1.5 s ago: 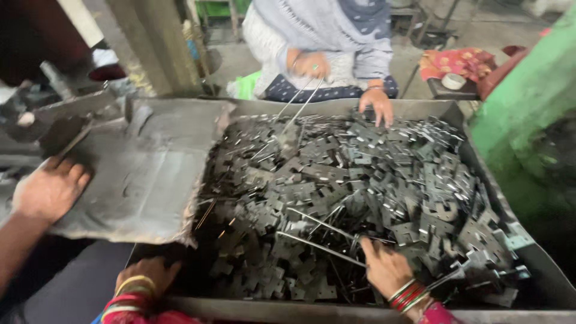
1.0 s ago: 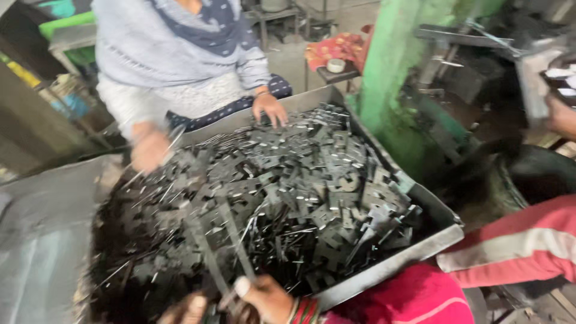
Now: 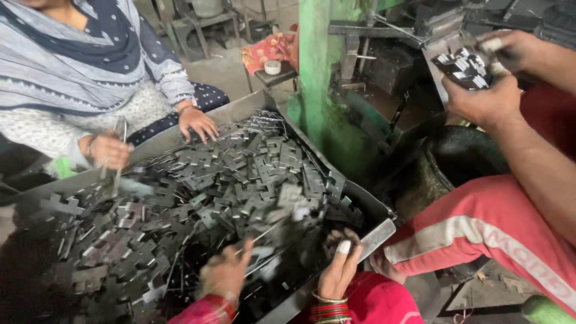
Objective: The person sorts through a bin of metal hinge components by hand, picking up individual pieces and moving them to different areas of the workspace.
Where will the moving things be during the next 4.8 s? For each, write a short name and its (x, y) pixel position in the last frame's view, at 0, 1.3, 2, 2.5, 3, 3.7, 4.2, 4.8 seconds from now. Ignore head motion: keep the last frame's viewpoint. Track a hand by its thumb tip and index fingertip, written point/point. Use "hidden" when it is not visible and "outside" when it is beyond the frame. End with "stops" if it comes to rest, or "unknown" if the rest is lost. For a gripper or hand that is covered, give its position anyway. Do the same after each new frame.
long thin metal rod: (268, 259) (308, 243) stops
long bent metal rod: (265, 233) (277, 247) stops
notched steel hinge leaf: hidden hidden (161, 261) (127, 298) (156, 295) outside stops
notched steel hinge leaf: hidden (226, 287) (224, 280) (236, 263) (165, 309) outside stops
notched steel hinge leaf: hidden hidden hidden hidden hidden hidden (155, 256) (108, 267)
notched steel hinge leaf: hidden hidden hidden hidden hidden (240, 253) (254, 254) (257, 245)
left hand: (227, 269)/(246, 241) (140, 315)/(132, 313) (173, 267)/(166, 262) (105, 272)/(133, 272) (174, 308)/(168, 291) (91, 289)/(72, 276) (146, 263)/(146, 251) (99, 271)/(110, 256)
right hand: (344, 245)/(346, 234) (237, 281)/(253, 268) (252, 247)/(252, 252) (251, 247)/(254, 241) (198, 279)/(195, 284) (240, 280)/(239, 261) (261, 249)/(253, 246) (248, 249)/(253, 246)

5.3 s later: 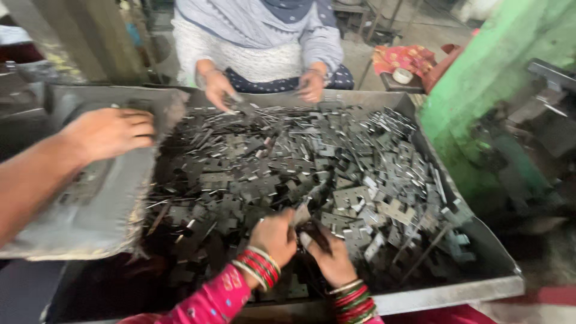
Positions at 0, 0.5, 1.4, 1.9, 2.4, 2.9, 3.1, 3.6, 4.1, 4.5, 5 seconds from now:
notched steel hinge leaf: (300, 219) (100, 155) (60, 186) stops
notched steel hinge leaf: hidden hidden hidden hidden (282, 184) (300, 218) (247, 173) (145, 180) (28, 188) stops
notched steel hinge leaf: hidden hidden (347, 224) (327, 226) (373, 226) (304, 237) hidden hidden hidden hidden hidden
notched steel hinge leaf: hidden hidden hidden hidden hidden hidden hidden hidden hidden (271, 195) (273, 175)
notched steel hinge leaf: hidden hidden hidden hidden hidden hidden hidden (341, 225) (390, 236) (329, 226) (365, 240)
left hand: (292, 231)/(291, 217) (100, 155)/(103, 165) (271, 215)/(269, 212) (262, 221)/(263, 222) (266, 181)/(277, 181) (298, 242)/(290, 229) (236, 196)/(234, 190) (77, 157)/(59, 146) (275, 218)/(274, 209) (275, 212)/(272, 207) (259, 191)/(259, 167)
right hand: (315, 243)/(319, 227) (344, 254)/(344, 230) (329, 231)/(335, 218) (315, 230)/(325, 222) (356, 221)/(357, 217) (316, 227)/(297, 228) (317, 233)/(328, 218) (333, 228)/(346, 217) (398, 241)/(385, 232) (316, 236)/(325, 221) (377, 227)/(370, 226)

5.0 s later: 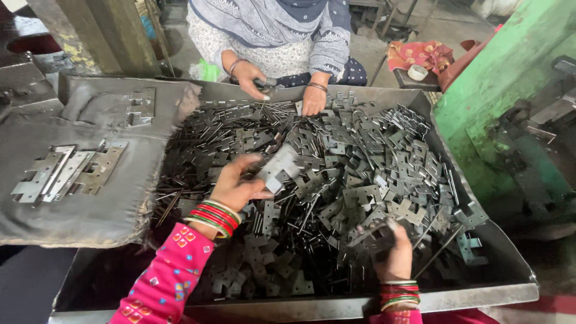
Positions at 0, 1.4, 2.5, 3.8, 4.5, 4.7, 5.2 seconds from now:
notched steel hinge leaf: (277, 168) (55, 176) (55, 176) (55, 176) hidden hidden hidden
notched steel hinge leaf: hidden hidden (283, 178) hidden hidden hidden (50, 181)
notched steel hinge leaf: hidden (392, 236) (315, 202) hidden hidden hidden hidden
notched steel hinge leaf: hidden hidden hidden (325, 243) (347, 244) (294, 222) (365, 234)
left hand: (264, 184)/(263, 160) (260, 196)/(252, 196) (277, 183)/(272, 166) (203, 164)/(195, 157) (236, 206)/(228, 199) (247, 195)/(238, 194) (272, 172)/(278, 168)
right hand: (384, 222)/(377, 221) (408, 231)/(397, 223) (309, 203)/(319, 201) (321, 244)/(322, 232) (352, 223)/(337, 222) (294, 226)/(297, 220) (369, 213)/(362, 212)

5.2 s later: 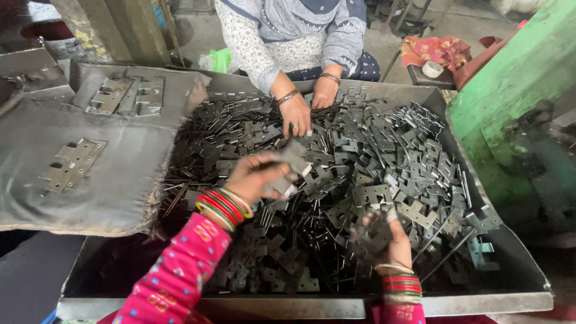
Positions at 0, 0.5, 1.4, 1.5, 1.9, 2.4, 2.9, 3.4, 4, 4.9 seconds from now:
notched steel hinge leaf: (290, 169) (304, 188) (120, 164) stops
notched steel hinge leaf: hidden hidden (385, 252) (360, 250) (314, 242) (392, 236) (324, 239) hidden hidden hidden
notched steel hinge leaf: hidden hidden hidden hidden hidden (312, 249) (319, 229) (164, 115) (73, 170) (73, 170)
notched steel hinge leaf: hidden hidden hidden hidden hidden hidden hidden hidden (369, 239) (320, 247)
left hand: (284, 167)/(290, 163) (288, 206)/(285, 197) (282, 260)/(283, 251) (285, 262)/(287, 253) (278, 273)/(285, 259) (304, 254)/(295, 249) (317, 253)/(310, 233) (162, 126)/(158, 115) (192, 162)/(191, 160) (288, 244)/(288, 235)
right hand: (381, 213)/(373, 211) (334, 241)/(338, 231) (413, 231)/(380, 229) (365, 233)/(356, 238) (315, 252)/(321, 247) (382, 236)/(384, 230) (337, 235)/(321, 233) (373, 243)/(393, 235) (371, 236)/(378, 227) (323, 262)/(329, 260)

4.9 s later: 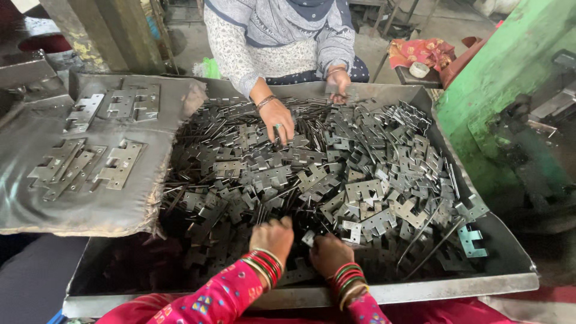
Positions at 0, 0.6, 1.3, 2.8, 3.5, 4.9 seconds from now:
notched steel hinge leaf: hidden (281, 207) (283, 199) (60, 163) hidden hidden
notched steel hinge leaf: (311, 238) (349, 235) (328, 229) hidden hidden hidden
notched steel hinge leaf: hidden hidden hidden hidden (278, 191) (298, 197)
left hand: (280, 236)/(280, 227) (271, 205)/(269, 192) (276, 208)/(276, 194) (291, 268)/(289, 256) (281, 189)/(281, 178) (288, 207)/(290, 198)
right hand: (314, 251)/(320, 250) (357, 227)/(343, 220) (324, 227)/(321, 218) (330, 226)/(336, 229) (340, 230)/(349, 224) (342, 261)/(360, 252)

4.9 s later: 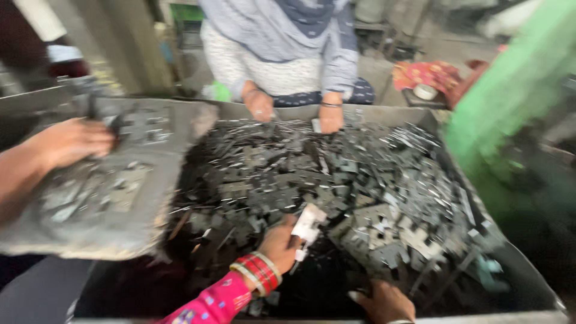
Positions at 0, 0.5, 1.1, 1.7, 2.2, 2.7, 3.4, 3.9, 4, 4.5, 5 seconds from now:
notched steel hinge leaf: (308, 225) (179, 135) (101, 147) hidden hidden hidden hidden hidden hidden hidden hidden
notched steel hinge leaf: hidden hidden hidden hidden (282, 217) (300, 228) (258, 187) (112, 190) stops
notched steel hinge leaf: hidden hidden hidden (384, 292) (313, 248) (363, 276) hidden hidden hidden hidden hidden
notched steel hinge leaf: hidden hidden hidden hidden hidden hidden hidden hidden (358, 265) (356, 259) (337, 253)
left hand: (297, 235)/(300, 226) (166, 161)/(167, 153) (151, 152)/(145, 148) (272, 265)/(266, 263) (275, 216)/(272, 211) (293, 234)/(292, 225) (244, 208)/(241, 207) (208, 182)/(200, 171) (269, 240)/(265, 235) (284, 280)/(286, 275) (283, 208)/(285, 207)
right hand: (354, 294)/(373, 286) (338, 266)/(353, 264) (342, 248)/(350, 250) (393, 267)/(386, 265) (307, 259)/(319, 256) (370, 260)/(365, 253) (326, 276)/(330, 254) (347, 291)/(350, 270) (372, 268)/(372, 260) (350, 259)/(346, 259) (329, 252)/(339, 254)

